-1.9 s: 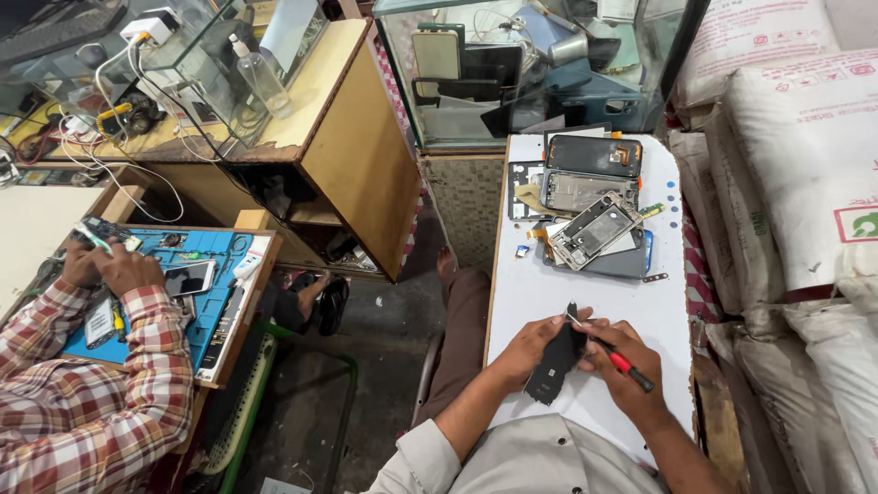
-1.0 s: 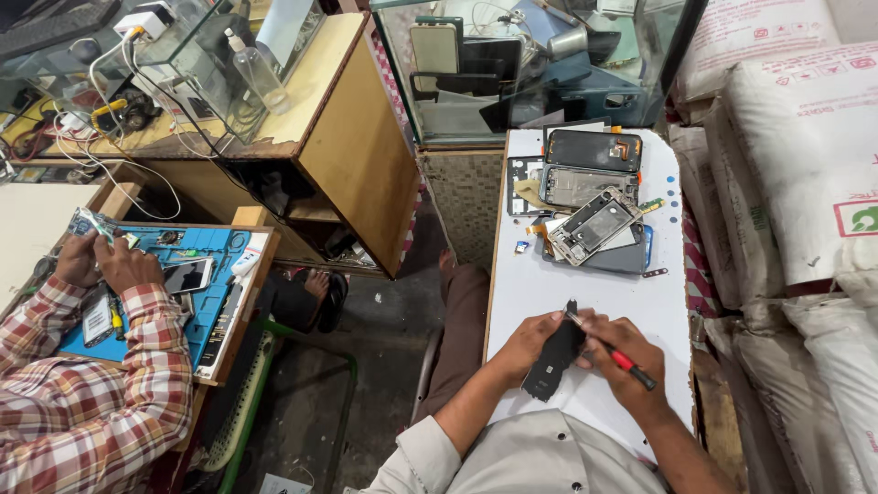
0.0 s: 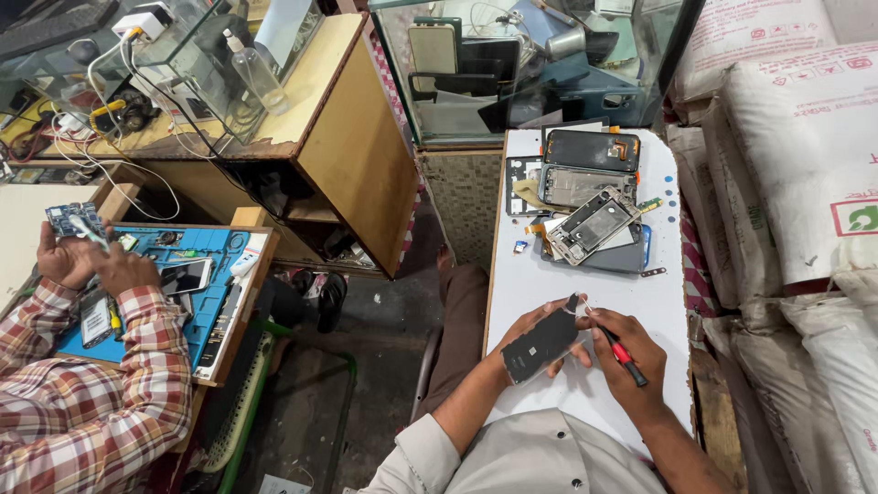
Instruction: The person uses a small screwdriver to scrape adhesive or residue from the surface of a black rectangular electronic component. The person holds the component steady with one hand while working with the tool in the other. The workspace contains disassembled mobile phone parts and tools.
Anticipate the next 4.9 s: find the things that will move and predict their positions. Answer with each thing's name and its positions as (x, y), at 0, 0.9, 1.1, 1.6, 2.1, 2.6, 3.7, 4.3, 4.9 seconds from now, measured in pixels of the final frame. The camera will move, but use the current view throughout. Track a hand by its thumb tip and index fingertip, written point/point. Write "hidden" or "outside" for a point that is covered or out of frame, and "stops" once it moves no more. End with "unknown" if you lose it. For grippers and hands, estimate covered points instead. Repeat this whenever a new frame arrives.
black phone back panel: (540, 344) (532, 374) (541, 388) (566, 327) (544, 325) (539, 310) stops
red and black screwdriver: (619, 351) (612, 356) (610, 359) (648, 340) (626, 345) (618, 362) (627, 353) stops
left hand: (545, 301)/(583, 299) (566, 323)/(571, 320) (576, 330)/(569, 323) (584, 353)/(593, 331) (567, 324)/(579, 330) (562, 313)/(575, 306) (561, 319)/(568, 315) stops
right hand: (597, 331)/(595, 313) (580, 342)/(579, 321) (576, 351)/(579, 324) (620, 324)/(620, 320) (596, 331)/(595, 328) (603, 339)/(582, 324) stops

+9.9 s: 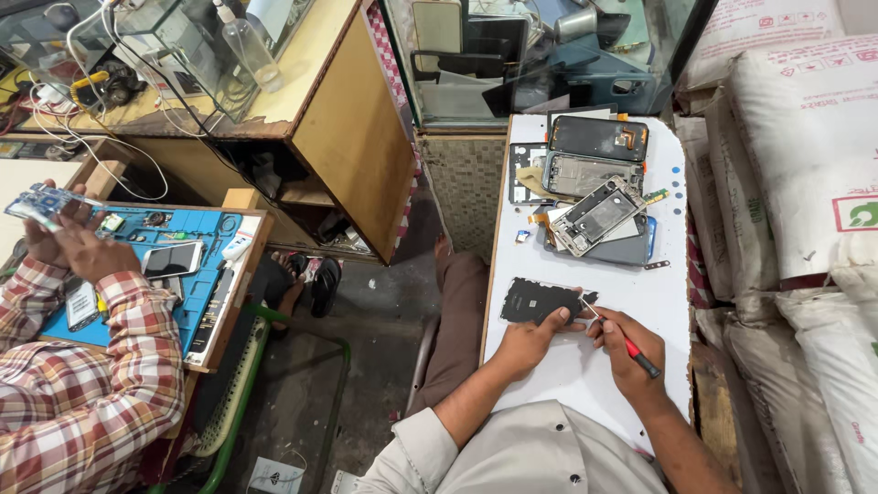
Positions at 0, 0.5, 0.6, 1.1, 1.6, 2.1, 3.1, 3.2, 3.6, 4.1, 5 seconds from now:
left hand: (566, 311)/(575, 298) (566, 311)/(575, 294) (565, 309)/(576, 295) (565, 310)/(576, 295) (563, 309)/(574, 294) (564, 310)/(574, 296) (565, 311)/(573, 297) (565, 310)/(574, 296) (564, 309)/(574, 292) (564, 311)/(567, 316) (564, 309)/(575, 297)

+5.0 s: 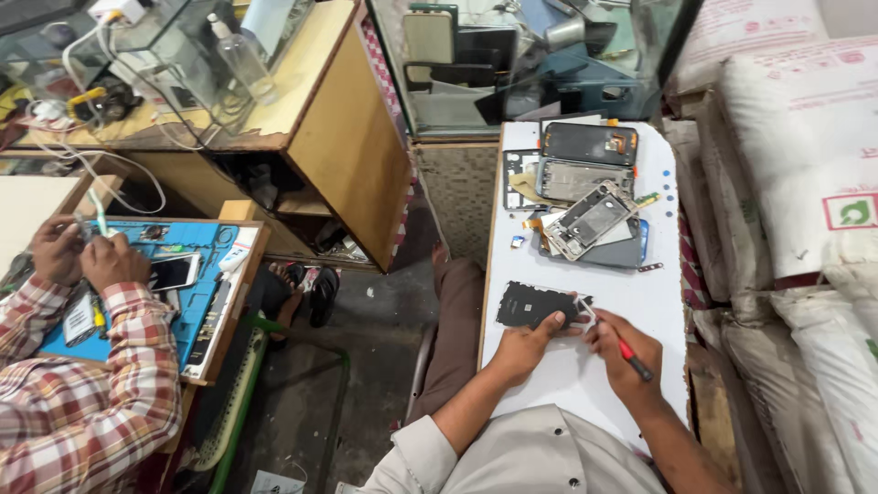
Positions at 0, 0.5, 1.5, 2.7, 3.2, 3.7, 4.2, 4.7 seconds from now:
black phone back panel: (536, 306) (535, 304) (519, 311) (518, 321) (518, 314) (515, 308) stops
left hand: (561, 315)/(572, 303) (559, 313)/(570, 300) (553, 316)/(557, 315) (550, 331)/(538, 357) (547, 318)/(551, 309) (545, 311)/(556, 303) (547, 311)/(558, 306) (550, 309)/(565, 311)

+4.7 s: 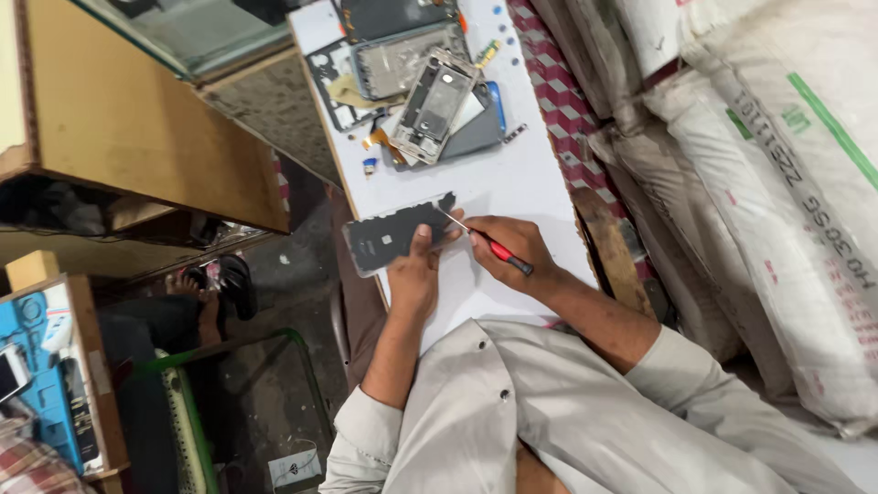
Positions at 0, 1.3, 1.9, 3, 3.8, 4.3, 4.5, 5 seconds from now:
black phone back panel: (397, 235) (416, 229) (409, 236) (395, 235) (399, 231) (405, 228) stops
red and black screwdriver: (498, 250) (503, 253) (507, 247) (515, 244) (527, 234) (515, 246) stops
left hand: (423, 227)/(444, 218) (440, 225)/(458, 240) (432, 231)/(455, 231) (436, 231)/(444, 226) (440, 229)/(442, 225) (446, 232)/(449, 233) stops
right hand: (475, 238)/(470, 221) (476, 242)/(466, 229) (482, 234)/(473, 223) (484, 233)/(475, 228) (496, 221)/(482, 231) (485, 234)/(477, 240) (488, 229)/(478, 231) (486, 235)/(477, 224)

